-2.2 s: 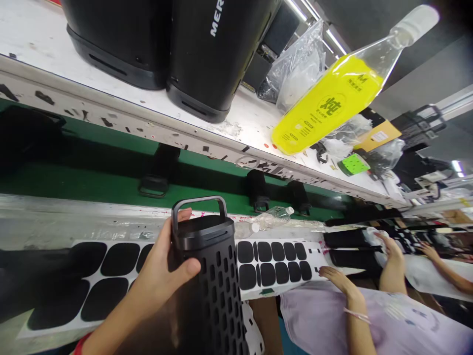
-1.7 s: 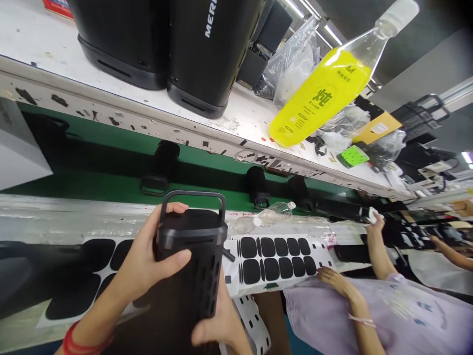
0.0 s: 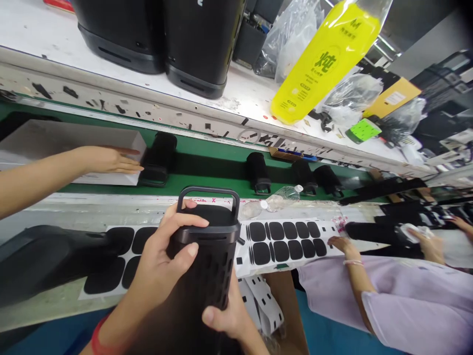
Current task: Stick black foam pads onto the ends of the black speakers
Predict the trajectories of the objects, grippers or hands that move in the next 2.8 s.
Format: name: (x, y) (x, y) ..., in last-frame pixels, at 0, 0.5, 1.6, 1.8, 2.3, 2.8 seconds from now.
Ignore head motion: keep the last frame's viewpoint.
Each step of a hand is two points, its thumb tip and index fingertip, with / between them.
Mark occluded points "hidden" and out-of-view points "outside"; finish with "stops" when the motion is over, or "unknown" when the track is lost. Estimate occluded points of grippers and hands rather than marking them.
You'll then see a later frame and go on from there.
left hand: (196, 238)/(204, 227) (200, 226)/(200, 225) (201, 229)/(206, 226) stops

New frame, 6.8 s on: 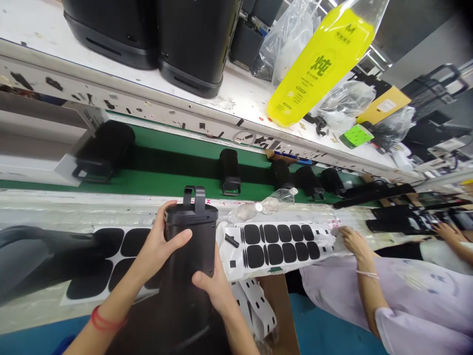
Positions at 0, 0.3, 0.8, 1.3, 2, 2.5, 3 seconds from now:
black speaker with handle: (188, 268) (189, 273) (192, 281) (192, 281) (196, 263) (190, 264) (191, 256)
left hand: (190, 225)/(178, 201) (181, 235)/(180, 202) (184, 243)/(183, 206) (191, 241)/(188, 208) (183, 219)/(181, 204) (162, 245)/(187, 236) (181, 225)/(197, 235)
right hand: (196, 279)/(203, 228) (189, 290)/(211, 234) (211, 235)/(202, 218) (216, 231)/(205, 221) (208, 254)/(213, 219) (218, 268)/(202, 217) unknown

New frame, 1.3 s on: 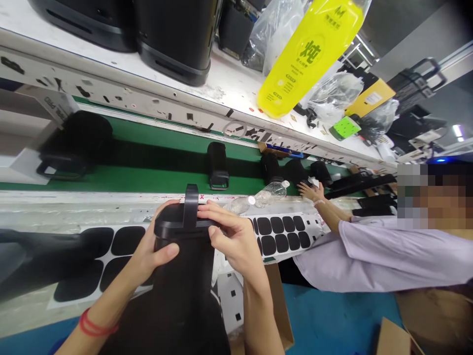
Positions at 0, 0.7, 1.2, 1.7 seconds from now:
black speaker with handle: (183, 276) (188, 258) (180, 259) (184, 252)
left hand: (180, 236)/(177, 203) (172, 215)/(171, 201) (150, 242)/(178, 232) (172, 221)/(189, 231)
right hand: (206, 225)/(194, 216) (200, 249)/(205, 214) (208, 262)/(193, 212) unknown

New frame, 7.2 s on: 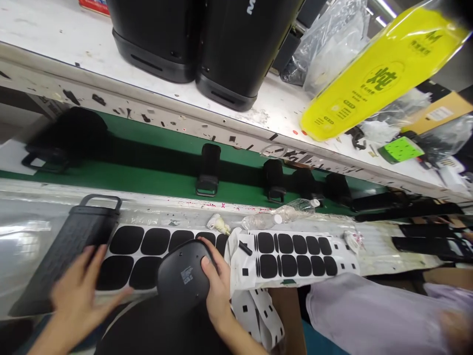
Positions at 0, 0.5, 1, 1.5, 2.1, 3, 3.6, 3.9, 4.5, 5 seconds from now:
black speaker with handle: (185, 278) (153, 304) (188, 301) (182, 300) (181, 299) (152, 289) (144, 296) (162, 307) (179, 289) (179, 295)
black foam pad with square cutout: (205, 240) (205, 240) (205, 240) (205, 240) (205, 244) (204, 247) (206, 246) (201, 233) (229, 281) (208, 285)
left hand: (125, 282)/(102, 249) (158, 320)/(137, 262) (187, 329)/(180, 261) (184, 325)/(170, 262) (183, 323)/(169, 260) (162, 300)/(127, 255) (154, 313)/(123, 263) (171, 328)/(154, 265) (187, 308)/(167, 253) (193, 316)/(172, 256)
right hand: (204, 254)/(200, 240) (205, 251)/(191, 249) (203, 238)/(210, 234) (203, 244)/(209, 236) (207, 242)/(210, 240) (200, 245)/(203, 241) (203, 235)/(207, 233) (205, 215)/(207, 216) (240, 256)/(241, 240) (230, 260)/(229, 260)

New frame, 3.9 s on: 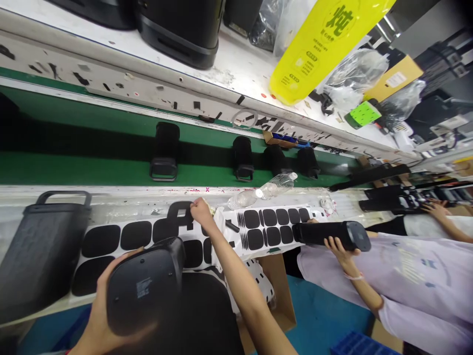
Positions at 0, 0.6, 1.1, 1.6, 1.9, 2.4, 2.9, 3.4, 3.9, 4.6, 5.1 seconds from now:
black speaker with handle: (144, 288) (161, 268) (161, 274) (179, 279) (179, 279) (173, 278) (172, 276) (174, 277) (174, 277) (172, 276) (167, 277)
black foam pad with square cutout: (180, 215) (191, 240) (166, 244) (150, 276) (145, 275) (148, 273) (146, 269) (148, 269) (148, 271) (150, 270) (157, 270)
left hand: (156, 304)/(130, 251) (171, 284)/(143, 238) (179, 290)/(150, 239) (180, 296)/(163, 244) (182, 303)/(163, 244) (149, 334)/(160, 244) (152, 294)/(160, 245) (155, 297)/(161, 246) (145, 271)/(161, 248) (166, 300)/(160, 245) (158, 292)/(154, 250)
right hand: (186, 199)/(189, 201) (217, 227)/(220, 214) (207, 231)/(209, 233) (189, 257)/(195, 261) (189, 259)/(195, 262) (188, 261)/(193, 264) (188, 261)/(193, 262) (188, 262)/(194, 265) (187, 261)/(194, 268) (182, 262)/(189, 266) (184, 291)/(208, 228)

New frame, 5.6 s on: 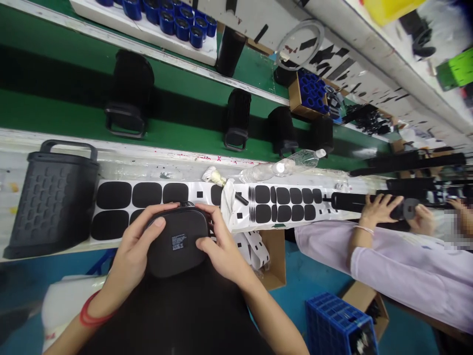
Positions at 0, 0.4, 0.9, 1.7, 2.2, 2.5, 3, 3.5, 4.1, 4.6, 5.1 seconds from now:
small clear plastic bottle with white cap: (261, 172) (261, 172) (261, 172) (261, 172) (261, 172) (261, 172) (263, 189) (239, 239) (265, 183) (253, 173) (253, 173)
left hand: (167, 217)/(176, 208) (173, 216)/(177, 211) (171, 214)/(178, 209) (172, 212)/(177, 204) (174, 212)/(179, 207) (174, 211)/(179, 206) (174, 212)/(178, 207) (177, 212)/(180, 207) stops
right hand: (199, 240)/(195, 209) (199, 224)/(190, 208) (197, 245)/(196, 205) (186, 243)/(195, 203) (222, 205)/(212, 200) (247, 185)/(268, 183) (259, 190)/(266, 180) (232, 212)/(229, 216) (259, 183)/(268, 173) (247, 177)/(258, 173) (229, 187)/(231, 189)

